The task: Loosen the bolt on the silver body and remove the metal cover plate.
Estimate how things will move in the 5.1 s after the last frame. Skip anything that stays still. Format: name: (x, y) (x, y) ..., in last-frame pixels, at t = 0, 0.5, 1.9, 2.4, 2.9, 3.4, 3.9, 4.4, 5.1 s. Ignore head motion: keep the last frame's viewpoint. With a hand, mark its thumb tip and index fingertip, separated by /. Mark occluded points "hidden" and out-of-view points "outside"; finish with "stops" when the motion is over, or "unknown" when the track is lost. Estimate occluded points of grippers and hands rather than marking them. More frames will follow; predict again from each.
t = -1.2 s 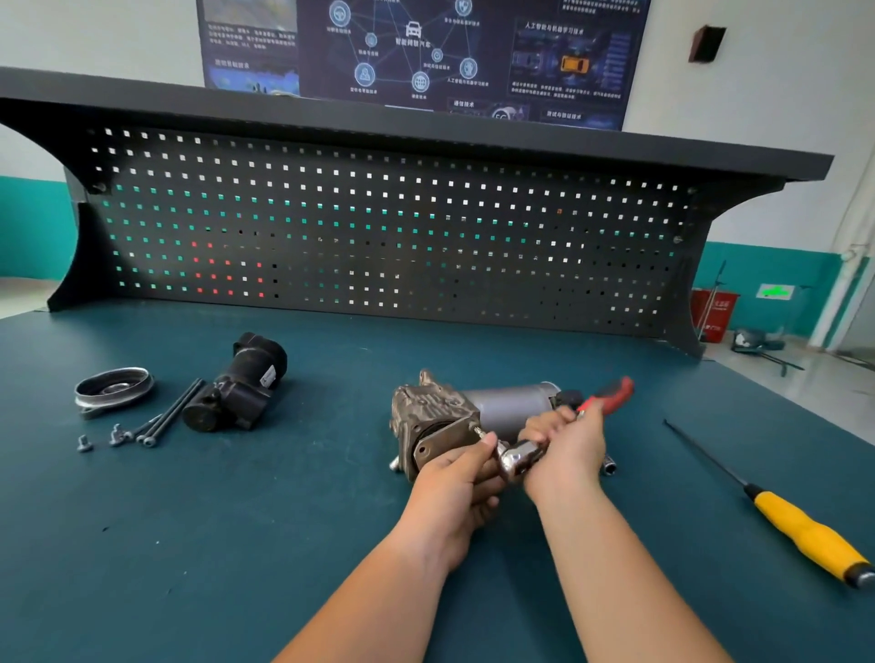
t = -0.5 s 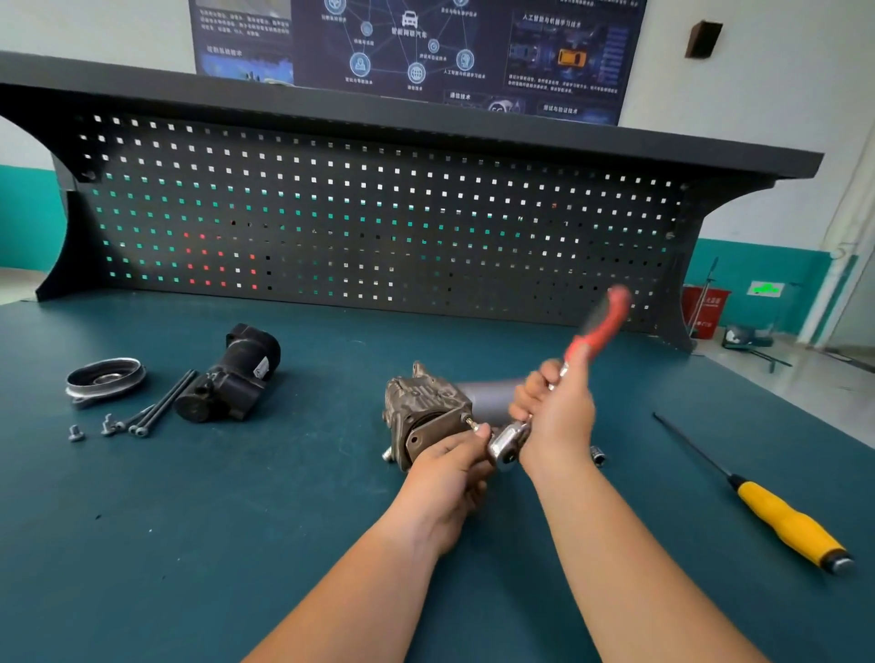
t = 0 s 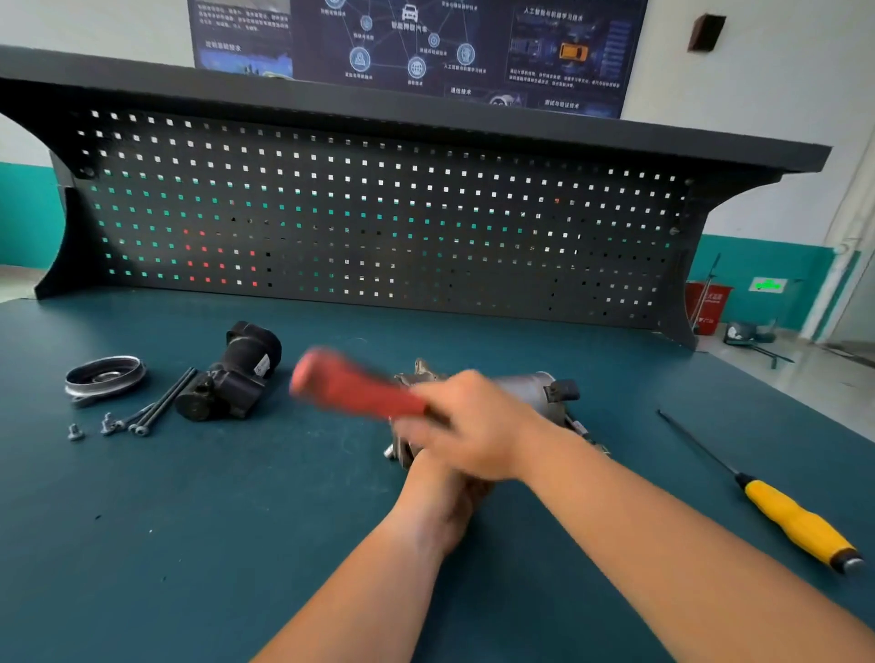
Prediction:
red-handled ratchet wrench: (417, 410) (556, 434) (496, 351) (380, 415) (543, 482) (660, 495) stops
silver cylindrical motor body: (485, 399) (472, 403) (457, 404) (465, 404) (472, 404) stops
left hand: (493, 371)/(463, 388) (491, 427)/(501, 437) (469, 424)/(481, 427) unknown
right hand: (393, 417)/(417, 427) (614, 392)/(569, 426) (481, 329)/(477, 373) (357, 430)/(397, 430) (521, 486)/(533, 467) (599, 465)/(608, 436) (443, 410)/(452, 399) (456, 428)/(462, 428) (468, 437)/(474, 430)

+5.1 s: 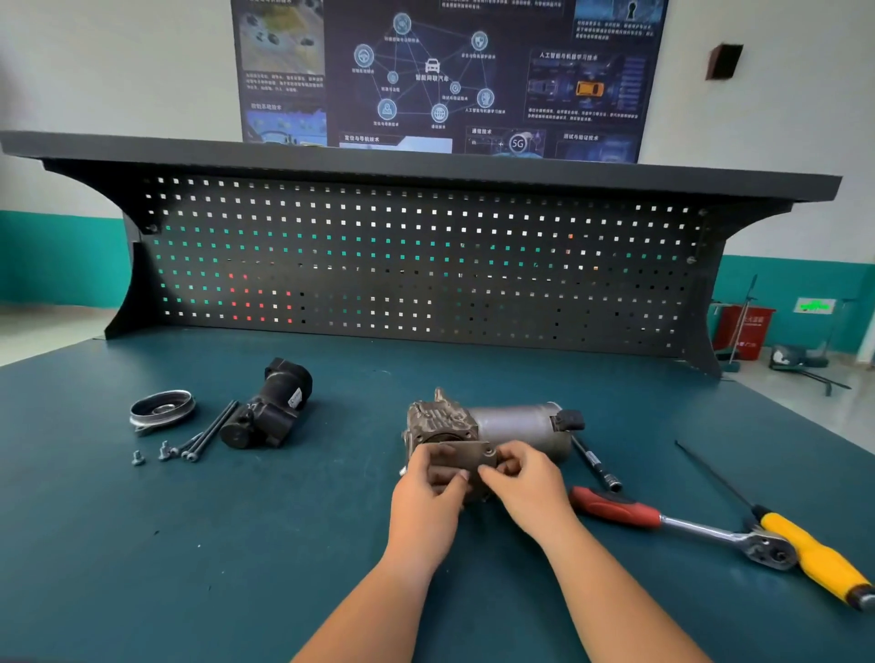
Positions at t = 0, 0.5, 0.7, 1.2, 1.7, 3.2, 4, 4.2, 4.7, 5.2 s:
silver cylindrical motor body: (489, 429) (489, 429) (489, 429) (489, 429) (489, 429) hidden hidden hidden (409, 425) (415, 399)
square metal cover plate: (457, 461) (327, 552) (143, 549) (119, 507) (129, 503) stops
short silver bolt: (489, 452) (355, 551) (289, 501) (173, 412) (151, 447) stops
left hand: (462, 475)/(460, 454) (306, 540)/(301, 542) (117, 576)/(126, 551) (114, 509)/(121, 469) (120, 516)/(126, 467) unknown
right hand: (481, 465)/(486, 458) (350, 560)/(337, 556) (221, 507)/(223, 506) (176, 412)/(168, 408) (159, 436)/(152, 435) unknown

